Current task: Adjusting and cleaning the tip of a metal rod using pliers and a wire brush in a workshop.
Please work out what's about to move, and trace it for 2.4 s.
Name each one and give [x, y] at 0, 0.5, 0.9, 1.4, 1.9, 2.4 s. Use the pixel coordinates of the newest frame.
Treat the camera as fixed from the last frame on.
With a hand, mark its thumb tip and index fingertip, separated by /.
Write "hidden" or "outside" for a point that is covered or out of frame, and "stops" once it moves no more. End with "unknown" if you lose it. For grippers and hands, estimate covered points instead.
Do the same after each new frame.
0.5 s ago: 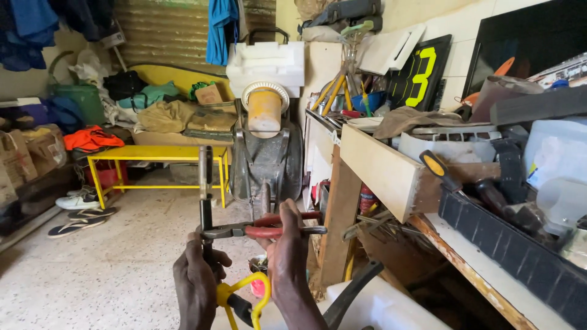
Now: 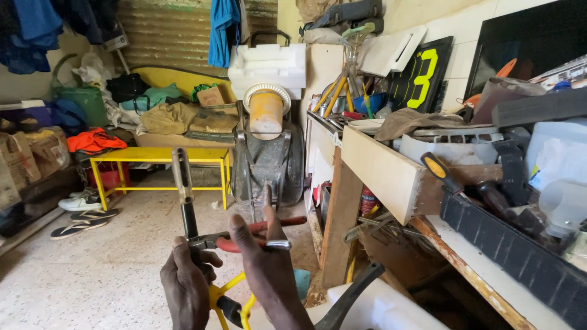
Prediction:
metal rod tool with yellow handle: [193, 237] [220, 235] [215, 235] [196, 238] [229, 235] [208, 238]
red-handled pliers: [240, 237] [271, 240] [270, 242] [251, 238] [278, 245] [267, 231]
left hand: [175, 237]/[212, 258] [208, 236]/[230, 234] [204, 235]/[230, 228] [182, 235]/[211, 229] [217, 236]/[241, 225] [193, 236]/[221, 244]
right hand: [237, 217]/[268, 205] [303, 210]/[275, 220] [306, 213]/[279, 220] [250, 220]/[269, 199] [317, 213]/[283, 224] [289, 206]/[295, 198]

